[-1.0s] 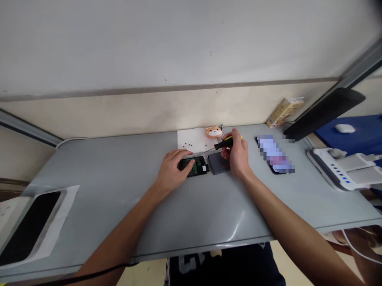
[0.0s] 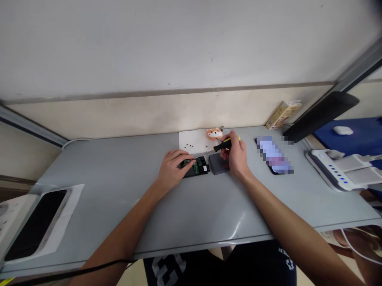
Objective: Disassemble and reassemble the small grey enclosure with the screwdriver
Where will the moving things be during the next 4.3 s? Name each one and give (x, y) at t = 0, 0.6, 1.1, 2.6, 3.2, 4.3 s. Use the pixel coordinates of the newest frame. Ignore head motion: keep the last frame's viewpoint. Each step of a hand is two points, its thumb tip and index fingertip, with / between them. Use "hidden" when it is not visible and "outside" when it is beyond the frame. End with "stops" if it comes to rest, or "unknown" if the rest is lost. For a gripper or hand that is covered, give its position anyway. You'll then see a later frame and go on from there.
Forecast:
black and yellow screwdriver: (219, 147) (220, 151) (217, 154) (211, 144) (211, 148) (213, 150)
left hand: (194, 160)/(194, 159) (201, 173)/(201, 156) (200, 173)/(202, 159) (200, 172)/(201, 166) stops
right hand: (232, 130)/(222, 142) (228, 133)/(223, 146) (219, 142)/(217, 152) (222, 126)/(210, 134) (220, 128)/(214, 138) (212, 133)/(218, 140)

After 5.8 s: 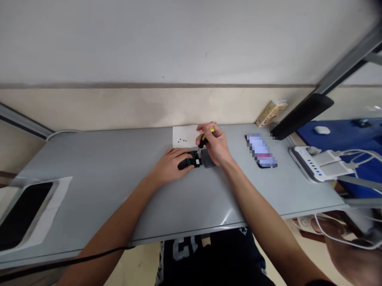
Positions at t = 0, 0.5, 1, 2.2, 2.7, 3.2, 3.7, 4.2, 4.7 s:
black and yellow screwdriver: (202, 142) (203, 141) (202, 140) (209, 134) (215, 130) (204, 136) (201, 138) (196, 142) (195, 143)
left hand: (193, 165)/(194, 160) (192, 164)/(193, 160) (192, 165)/(194, 160) (192, 166)/(195, 159) (180, 152)/(183, 152) (184, 152)/(184, 151) (181, 152)/(183, 147) (170, 154)/(180, 156) (171, 155)/(180, 156)
right hand: (205, 126)/(204, 134) (208, 124)/(207, 132) (210, 123)/(202, 128) (212, 123)/(211, 128) (220, 120)/(218, 126) (212, 122)/(208, 130) (206, 126)/(204, 132) (199, 131)/(199, 138) (197, 133)/(199, 139)

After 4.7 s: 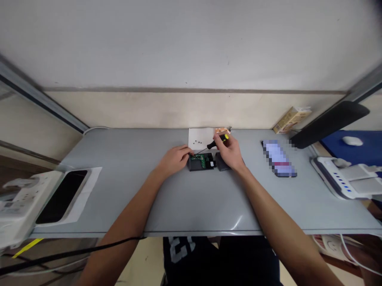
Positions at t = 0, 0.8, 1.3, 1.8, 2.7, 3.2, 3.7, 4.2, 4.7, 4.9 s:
black and yellow screwdriver: (212, 145) (206, 146) (201, 140) (204, 138) (207, 138) (207, 141) (207, 143) (204, 144) (206, 143) (206, 140)
right hand: (215, 135)/(215, 141) (206, 137)/(208, 142) (199, 129)/(204, 135) (213, 120)/(200, 124) (213, 119)/(207, 129) (205, 123)/(209, 132) (206, 123)/(213, 131) (202, 127)/(209, 133) (206, 125)/(212, 132) (217, 121)/(203, 128)

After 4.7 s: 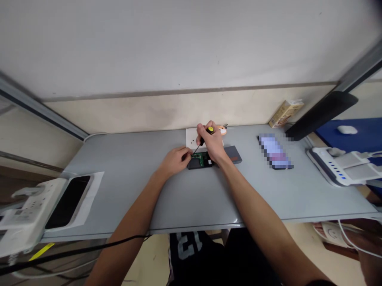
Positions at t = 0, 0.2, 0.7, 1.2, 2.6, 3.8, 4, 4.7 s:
black and yellow screwdriver: (202, 142) (201, 139) (200, 139) (201, 138) (231, 153) (221, 136) (217, 139) (220, 141)
grey enclosure base with green circuit board: (199, 160) (200, 160) (199, 160) (200, 160) (202, 161) (209, 164) (207, 158) (204, 153)
grey enclosure cover: (231, 155) (231, 155) (231, 155) (231, 155) (224, 157) (208, 157) (207, 155) (204, 147)
left hand: (189, 155)/(193, 157) (189, 155)/(192, 157) (189, 155)/(192, 157) (189, 154)/(193, 157) (192, 169)/(195, 153) (200, 168)/(199, 155) (198, 158)/(199, 153) (192, 147)/(195, 154)
right hand: (200, 125)/(207, 131) (210, 120)/(198, 127) (206, 119)/(199, 126) (208, 119)/(200, 128) (229, 163)/(226, 154) (232, 126)/(223, 134) (224, 130)/(218, 138) (226, 132)/(223, 138)

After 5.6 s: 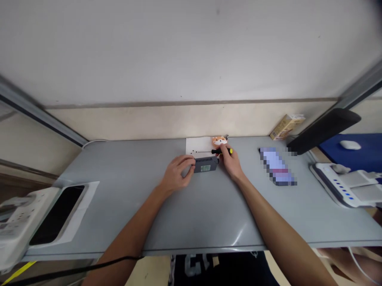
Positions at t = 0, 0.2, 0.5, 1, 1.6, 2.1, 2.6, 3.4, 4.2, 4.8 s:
black and yellow screwdriver: (215, 151) (214, 152) (223, 149) (228, 155) (227, 157) (212, 151) (214, 151) (225, 148) (226, 154) (223, 157)
grey enclosure base with green circuit board: (205, 165) (202, 167) (199, 168) (199, 170) (200, 168) (206, 171) (203, 170) (209, 174) (209, 166) (209, 168)
grey enclosure cover: (205, 160) (202, 161) (200, 162) (201, 163) (202, 162) (209, 164) (204, 161) (210, 183) (209, 170) (209, 170)
left hand: (192, 168)/(196, 166) (188, 168)/(191, 167) (191, 168)/(194, 166) (200, 167)/(203, 167) (201, 167)/(206, 166) (204, 173)/(214, 170) (196, 168)/(196, 161) (203, 189)/(205, 160) (197, 165)/(201, 166) (201, 173)/(199, 165)
right hand: (222, 144)/(216, 150) (220, 145)/(215, 151) (233, 140)/(226, 147) (237, 144)/(235, 150) (236, 145)/(234, 151) (216, 147)/(213, 150) (221, 145)/(214, 149) (236, 139)/(226, 145) (237, 143)/(231, 150) (232, 146)/(227, 153)

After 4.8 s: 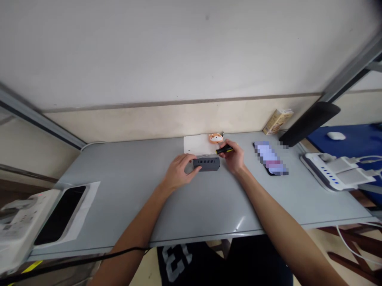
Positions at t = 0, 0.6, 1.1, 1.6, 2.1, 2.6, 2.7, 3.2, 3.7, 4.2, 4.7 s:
black and yellow screwdriver: (219, 152) (207, 149) (221, 147) (230, 150) (229, 150) (229, 150) (229, 150) (229, 150) (234, 145) (237, 160) (237, 172)
grey enclosure base with green circuit board: (206, 162) (200, 161) (202, 163) (203, 164) (204, 163) (205, 164) (205, 163) (205, 163) (208, 165) (203, 167) (205, 170)
left hand: (199, 167)/(197, 160) (190, 165)/(191, 163) (202, 167)/(207, 161) (200, 166)/(207, 159) (200, 166)/(208, 160) (201, 166)/(208, 160) (201, 166)/(208, 160) (201, 166)/(209, 159) (204, 169)/(213, 159) (196, 161)/(196, 156) (196, 161)/(199, 159)
right hand: (227, 140)/(223, 148) (210, 144)/(206, 148) (230, 139)/(226, 144) (240, 142)/(237, 146) (238, 142)/(236, 146) (238, 141)/(237, 146) (238, 140)/(237, 146) (239, 140)/(236, 146) (242, 140)/(240, 143) (248, 144)/(241, 157) (251, 158)/(238, 169)

